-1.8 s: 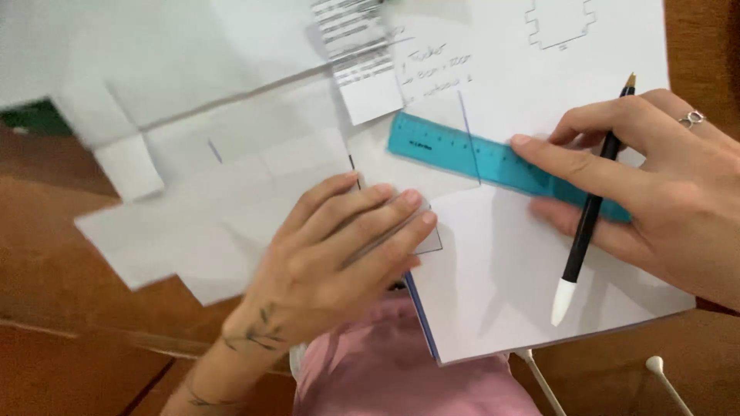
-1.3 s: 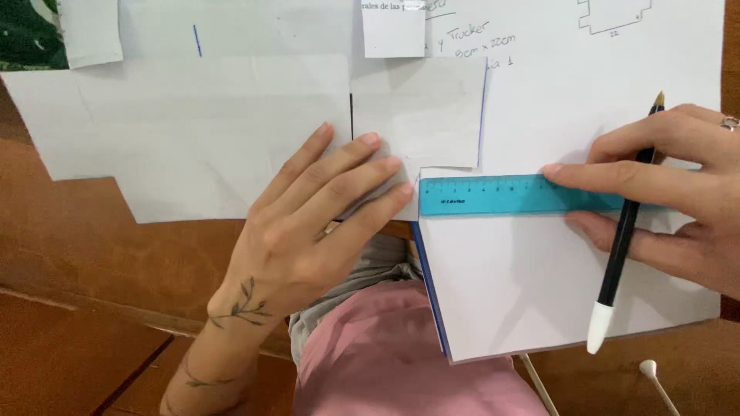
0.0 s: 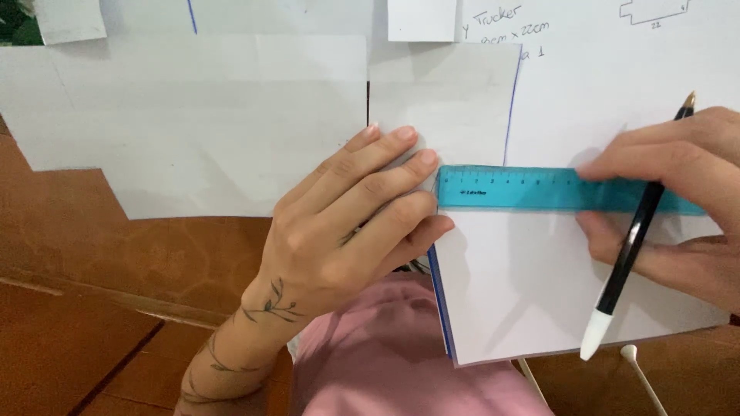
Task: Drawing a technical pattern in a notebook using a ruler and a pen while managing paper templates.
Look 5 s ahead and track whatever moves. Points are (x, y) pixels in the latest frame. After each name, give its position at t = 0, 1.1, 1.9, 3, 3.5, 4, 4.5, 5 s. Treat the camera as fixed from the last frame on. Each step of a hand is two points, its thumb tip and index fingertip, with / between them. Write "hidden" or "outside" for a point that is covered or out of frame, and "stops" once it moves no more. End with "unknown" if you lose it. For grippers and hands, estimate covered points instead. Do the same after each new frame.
turquoise plastic ruler: (642, 194) (624, 183) (621, 183) (621, 183) (621, 183) (621, 183) (621, 183) (623, 177)
black pen with white cap: (637, 229) (644, 216) outside hidden hidden outside outside (683, 246)
left hand: (453, 213)/(423, 201) (461, 204)/(441, 196) (480, 200)/(458, 204) unknown
right hand: (585, 218)/(589, 158) (590, 209)/(579, 160) (709, 52)/(714, 39) unknown

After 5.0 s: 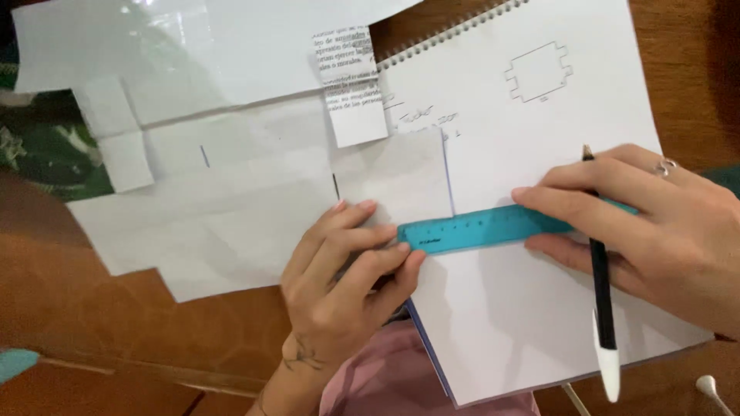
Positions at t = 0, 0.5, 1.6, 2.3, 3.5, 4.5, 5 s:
turquoise plastic ruler: (567, 213) (538, 223) (528, 235) (542, 252) stops
black pen with white cap: (600, 272) (560, 282) (569, 261) (685, 125) (674, 64) (691, 52) (687, 52)
white paper template: (214, 110) (259, 161) (257, 172) (270, 158) stops
left hand: (420, 248)/(399, 256) (477, 249)/(453, 203) (489, 228)/(463, 158) (490, 226)/(463, 161) (507, 218)/(482, 153) (510, 220)/(484, 151) (519, 239)/(492, 165)
right hand: (535, 241)/(521, 187) (510, 223)/(515, 188) (516, 225)/(501, 163) (680, 181)/(633, 140) (599, 80)/(616, 66) (636, 60)/(649, 50) (676, 26)/(647, 52)

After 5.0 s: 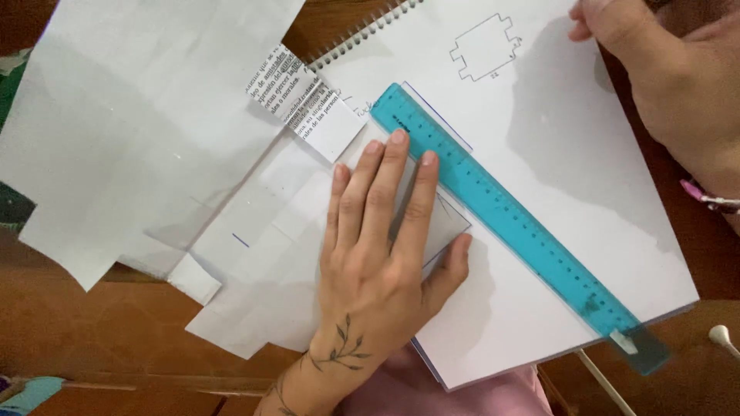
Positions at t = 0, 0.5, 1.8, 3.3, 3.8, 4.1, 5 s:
turquoise plastic ruler: (515, 225) (515, 225) (529, 262) (434, 236) (451, 235) (443, 229) (437, 212)
black pen with white cap: (623, 10) (616, 13) (606, 156) (564, 194) (567, 199) stops
white paper template: (225, 173) (225, 173) (255, 172) (268, 178) (280, 193) (283, 200) (272, 206)
left hand: (468, 227)/(432, 157) (479, 236)/(443, 162) (500, 255)/(461, 210) (393, 151)/(344, 124) (431, 195)/(373, 124) (420, 180)/(359, 107) (422, 173)/(365, 105)
right hand: outside/(583, 15) (573, 20)/(587, 20) (540, 108)/(514, 119) (498, 199)/(470, 153) (500, 203)/(466, 145) (509, 200)/(471, 139) (516, 209)/(472, 144)

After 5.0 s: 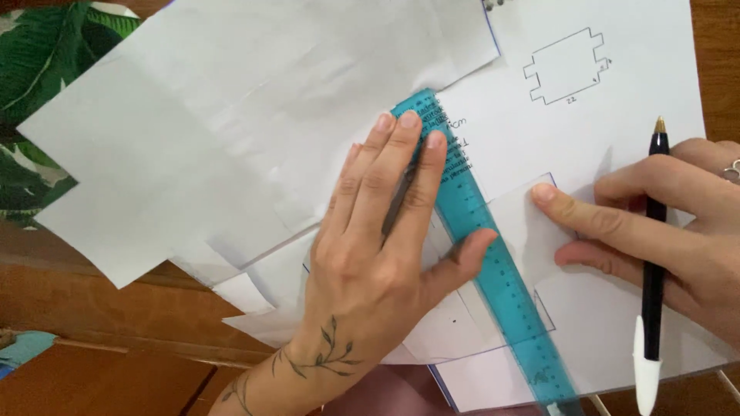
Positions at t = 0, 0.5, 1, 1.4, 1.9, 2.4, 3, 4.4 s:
turquoise plastic ruler: (489, 254) (491, 258) (491, 255) (489, 258) (495, 245) (495, 245) (495, 245) (557, 295)
black pen with white cap: (653, 266) (654, 266) (660, 260) (696, 172) outside (725, 44) (717, 47) (598, 307)
left hand: (492, 223)/(439, 140) (493, 232)/(439, 141) (495, 232)/(437, 141) (492, 231)/(435, 137) (495, 221)/(440, 134) (497, 215)/(444, 132) (499, 216)/(444, 132) (530, 260)/(479, 186)
right hand: (575, 258)/(538, 182) (572, 257)/(537, 183) (578, 267)/(547, 187) (688, 128)/(665, 65) (643, 54)/(685, 36) (624, 59)/(641, 50) (619, 68)/(640, 50) (524, 308)/(541, 227)

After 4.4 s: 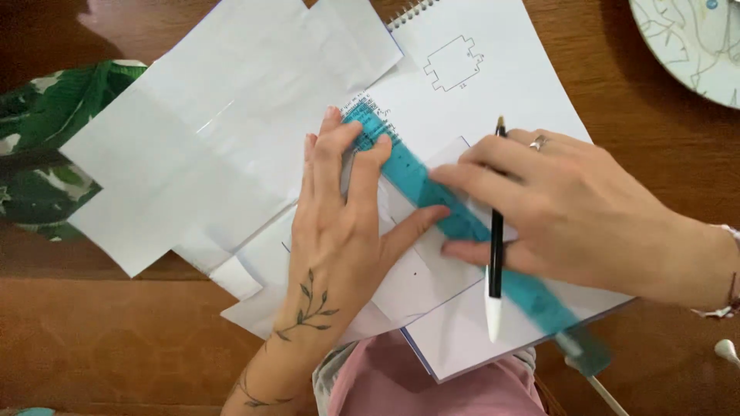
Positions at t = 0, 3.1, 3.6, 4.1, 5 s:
turquoise plastic ruler: (474, 235) (550, 187) (550, 187) (550, 187) (541, 213)
black pen with white cap: (496, 231) hidden (523, 1) (568, 185) (645, 229)
white paper template: (272, 185) (272, 185) (272, 185) (272, 185) (341, 255)
left hand: (442, 204)/(387, 147) (375, 33)/(393, 42) unknown

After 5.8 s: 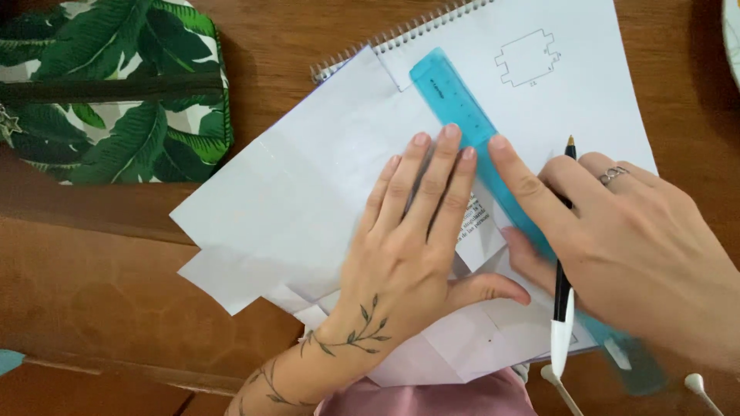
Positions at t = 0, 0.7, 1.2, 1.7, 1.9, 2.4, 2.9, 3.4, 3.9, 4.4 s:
turquoise plastic ruler: (532, 220) (534, 216) (552, 178) (555, 227) (554, 219) (555, 222) (549, 223) (549, 223) (574, 184) (600, 180)
black pen with white cap: (564, 260) (563, 255) (629, 252) (620, 269) (621, 256) (619, 264) (611, 264) (611, 262) (651, 241) (658, 237)
white paper template: (364, 231) (364, 226) (363, 239) (272, 245) (262, 237) (262, 238) (266, 236) (266, 234) (333, 254) (358, 265)
left hand: (532, 298)/(469, 152) (532, 275)/(471, 151) (518, 288)/(470, 163) (411, 331)/(388, 273) (398, 301)/(375, 277) (394, 295)/(365, 266) (396, 293)/(365, 266) (400, 297)/(366, 267) (480, 314)/(444, 290) (509, 306)/(489, 250)
right hand: (509, 221)/(500, 144) (514, 224)/(501, 145) (570, 208)/(542, 129) (595, 240)/(521, 210) (604, 244)/(523, 201) (599, 247)/(519, 203) (590, 240)/(511, 205) (589, 246)/(512, 202) (613, 226)/(552, 157) (632, 218)/(584, 142)

